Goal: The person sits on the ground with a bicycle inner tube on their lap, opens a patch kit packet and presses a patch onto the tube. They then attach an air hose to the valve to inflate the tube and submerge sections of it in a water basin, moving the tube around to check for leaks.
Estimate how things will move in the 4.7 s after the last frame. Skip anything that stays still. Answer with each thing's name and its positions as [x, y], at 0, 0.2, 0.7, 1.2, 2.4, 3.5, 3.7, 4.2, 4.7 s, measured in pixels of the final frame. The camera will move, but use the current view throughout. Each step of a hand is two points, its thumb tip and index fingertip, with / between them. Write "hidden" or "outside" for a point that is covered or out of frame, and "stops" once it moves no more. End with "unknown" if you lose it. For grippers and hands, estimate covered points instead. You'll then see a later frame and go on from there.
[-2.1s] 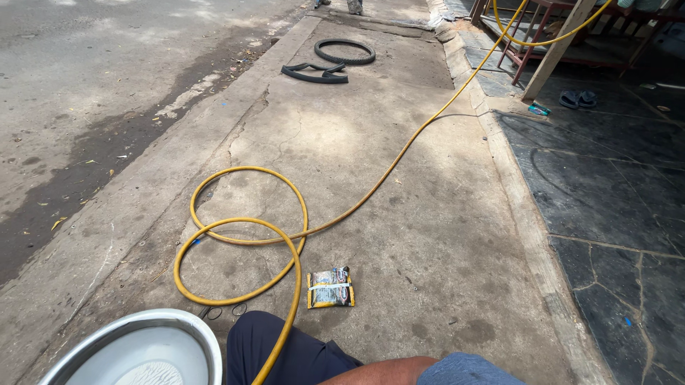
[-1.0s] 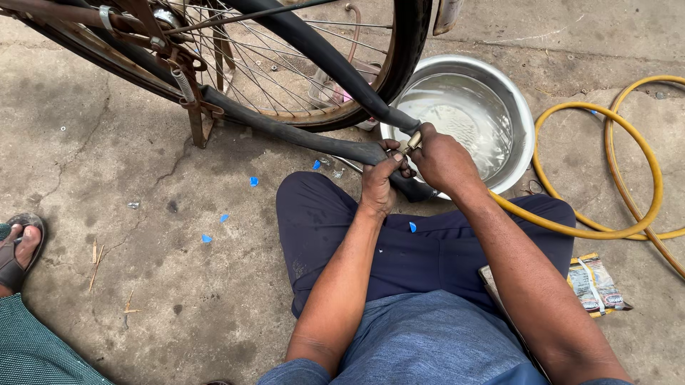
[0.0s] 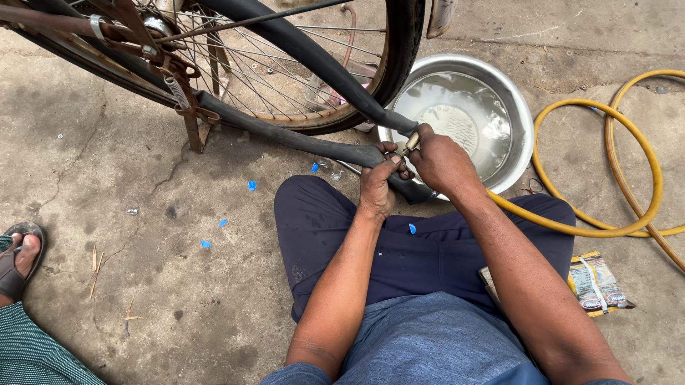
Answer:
black bicycle inner tube: [342, 152] [344, 151] [344, 154] [346, 159] [366, 160] [419, 195] [427, 198] [430, 196] [456, 165]
yellow air hose: [636, 226] [638, 224] [635, 222] [654, 216] outside outside stops
left hand: [396, 159]/[394, 147] [397, 158]/[395, 147] [394, 159]/[394, 149] [390, 167]/[389, 157] [390, 160]/[389, 156] [393, 168]/[397, 169] [395, 169]/[397, 169] [399, 168]/[402, 175] [433, 179]/[412, 158]
right hand: [415, 155]/[422, 136] [415, 156]/[422, 137] [413, 155]/[420, 140] [405, 168]/[414, 155] [527, 189]/[540, 179] [584, 216]/[587, 210] [552, 198]/[567, 185] [551, 180]/[555, 164] [578, 148]/[596, 135]

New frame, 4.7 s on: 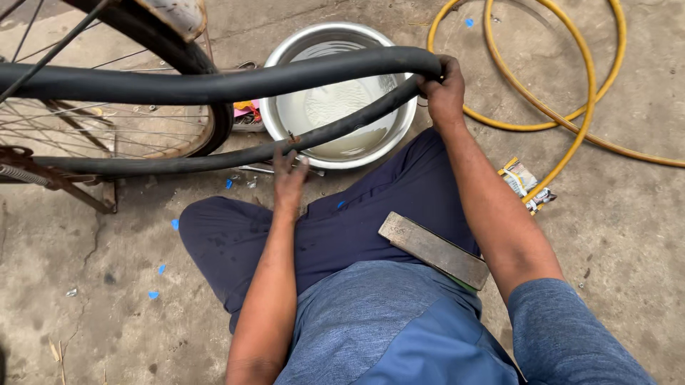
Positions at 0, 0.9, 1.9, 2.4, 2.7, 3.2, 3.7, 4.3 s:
black bicycle inner tube: [321, 135] [275, 145] stops
left hand: [304, 157]/[287, 142] [324, 151]/[322, 142] [327, 150]/[320, 150] stops
right hand: [418, 77]/[428, 59] [389, 107]/[401, 82] [386, 110]/[393, 88] [385, 110]/[393, 89] [386, 110]/[393, 89] [387, 108]/[395, 89] [388, 107]/[397, 87] [396, 99]/[402, 78]

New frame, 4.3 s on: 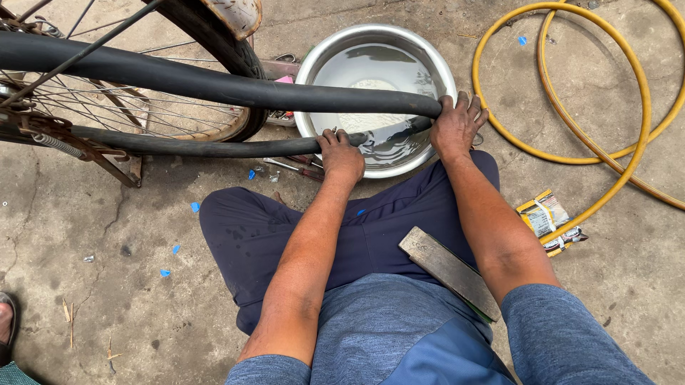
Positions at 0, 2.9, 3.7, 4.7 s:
black bicycle inner tube: [304, 145] [293, 144] [287, 139] [290, 137]
left hand: [352, 161]/[345, 160] [33, 128]/[2, 120] [335, 142]/[337, 128] [338, 143]/[332, 126]
right hand: [432, 116]/[441, 96] [429, 135]/[439, 127] [413, 133]/[425, 122] [405, 121]/[413, 117]

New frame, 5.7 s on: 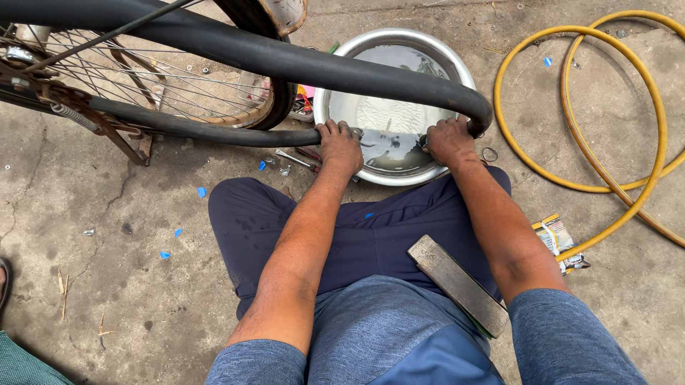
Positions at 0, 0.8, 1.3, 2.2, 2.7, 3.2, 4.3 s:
black bicycle inner tube: [306, 137] [334, 149] [260, 161] [202, 152] [290, 139] [305, 138] [299, 139]
left hand: [353, 149]/[350, 132] [321, 171]/[320, 145] outside outside unknown
right hand: [422, 148]/[434, 137] [443, 171]/[448, 155] [477, 124]/[497, 84] [344, 148]/[326, 129] [420, 143]/[438, 112] [451, 119]/[451, 109] [436, 133]/[437, 131]

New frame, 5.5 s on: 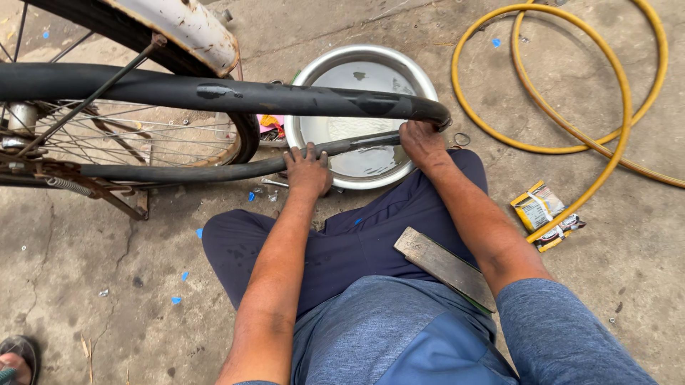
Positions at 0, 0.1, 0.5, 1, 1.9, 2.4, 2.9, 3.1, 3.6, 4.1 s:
black bicycle inner tube: [278, 163] [276, 164] [283, 164] [240, 170] [215, 168] [283, 161] [298, 156] [305, 155] [286, 159] [287, 156]
left hand: [327, 171]/[324, 151] [325, 175]/[324, 151] [237, 173]/[225, 151] outside outside unknown
right hand: [405, 132]/[405, 130] [406, 133]/[406, 130] [410, 164]/[398, 141] [411, 118]/[408, 60] [325, 181]/[303, 150] [414, 132]/[415, 126] [408, 140]/[404, 134] [430, 180]/[432, 164] [424, 109]/[437, 82] [401, 125]/[409, 101]

